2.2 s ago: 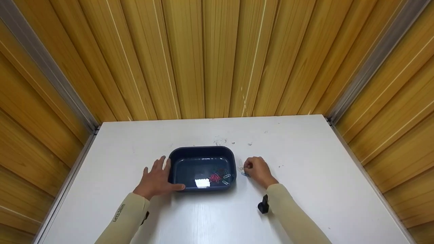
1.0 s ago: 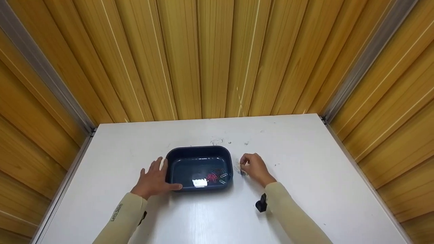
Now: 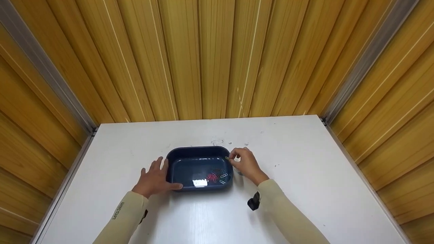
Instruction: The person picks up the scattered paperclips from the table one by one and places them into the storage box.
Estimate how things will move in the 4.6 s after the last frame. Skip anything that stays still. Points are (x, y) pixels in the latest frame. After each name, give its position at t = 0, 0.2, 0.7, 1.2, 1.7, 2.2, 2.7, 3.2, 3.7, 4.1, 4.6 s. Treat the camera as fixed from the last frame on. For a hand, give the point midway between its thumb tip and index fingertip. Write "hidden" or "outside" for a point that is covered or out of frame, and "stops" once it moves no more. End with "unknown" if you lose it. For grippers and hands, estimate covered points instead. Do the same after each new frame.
yellow paperclip: (227, 158) (224, 159) (215, 173) stops
right hand: (233, 162) (230, 162) (225, 165) (234, 160) (242, 160) (247, 164) (251, 167) (251, 170) stops

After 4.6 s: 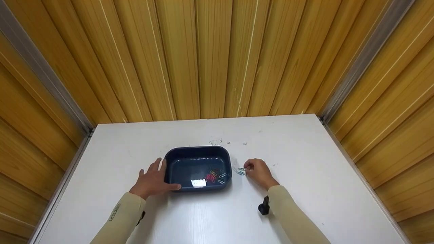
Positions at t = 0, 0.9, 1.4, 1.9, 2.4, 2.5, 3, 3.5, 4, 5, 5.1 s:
green paperclip: (242, 169) (241, 168) (241, 165) (236, 159) (225, 161) (224, 162) (220, 166) (219, 174) stops
right hand: (249, 172) (245, 171) (246, 168) (240, 163) (231, 164) (229, 164) (225, 167) (228, 161) (236, 156) (243, 163) (243, 163)

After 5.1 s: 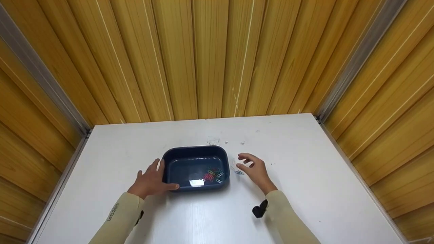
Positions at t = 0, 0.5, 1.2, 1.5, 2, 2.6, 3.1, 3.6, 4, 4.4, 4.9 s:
green paperclip: (240, 171) (240, 171) (240, 171) (240, 171) (238, 167) (229, 158) (221, 160) (216, 177) stops
right hand: (241, 162) (242, 167) (242, 173) (242, 172) (241, 168) (232, 160) (225, 161) (229, 160) (236, 162) (242, 164) (241, 169)

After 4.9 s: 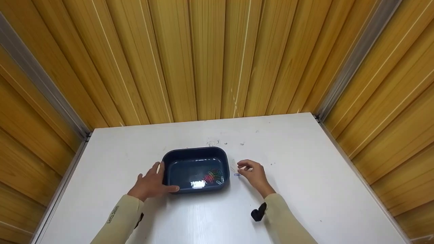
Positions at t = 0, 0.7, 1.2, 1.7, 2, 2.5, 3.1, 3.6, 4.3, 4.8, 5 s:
blue paperclip: (237, 175) (237, 175) (237, 175) (237, 175) (237, 175) (237, 176) (238, 174) (231, 163) (222, 163) (219, 176) (219, 176)
right hand: (242, 170) (241, 174) (241, 175) (243, 175) (243, 177) (244, 178) (243, 175) (236, 164) (226, 163) (227, 159) (233, 157)

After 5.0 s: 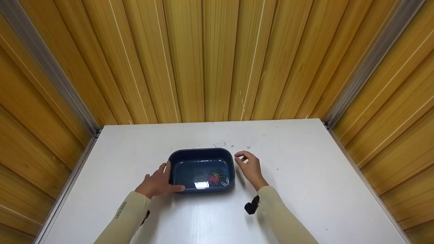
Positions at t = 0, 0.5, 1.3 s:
right hand: (238, 159) (242, 166) (245, 175)

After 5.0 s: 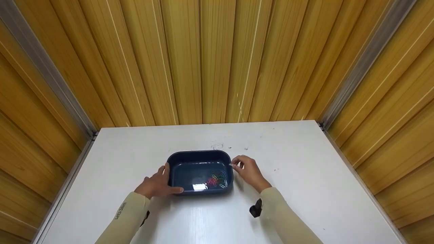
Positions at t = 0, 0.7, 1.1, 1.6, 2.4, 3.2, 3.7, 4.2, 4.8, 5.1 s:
white paperclip: (231, 165) (220, 172) stops
white paperclip: hidden hidden hidden (243, 178) (246, 180) (233, 165) (226, 166) (222, 168) stops
right hand: (236, 167) (226, 166) (233, 165) (248, 174) (251, 182) (236, 167) (230, 168) (226, 170) stops

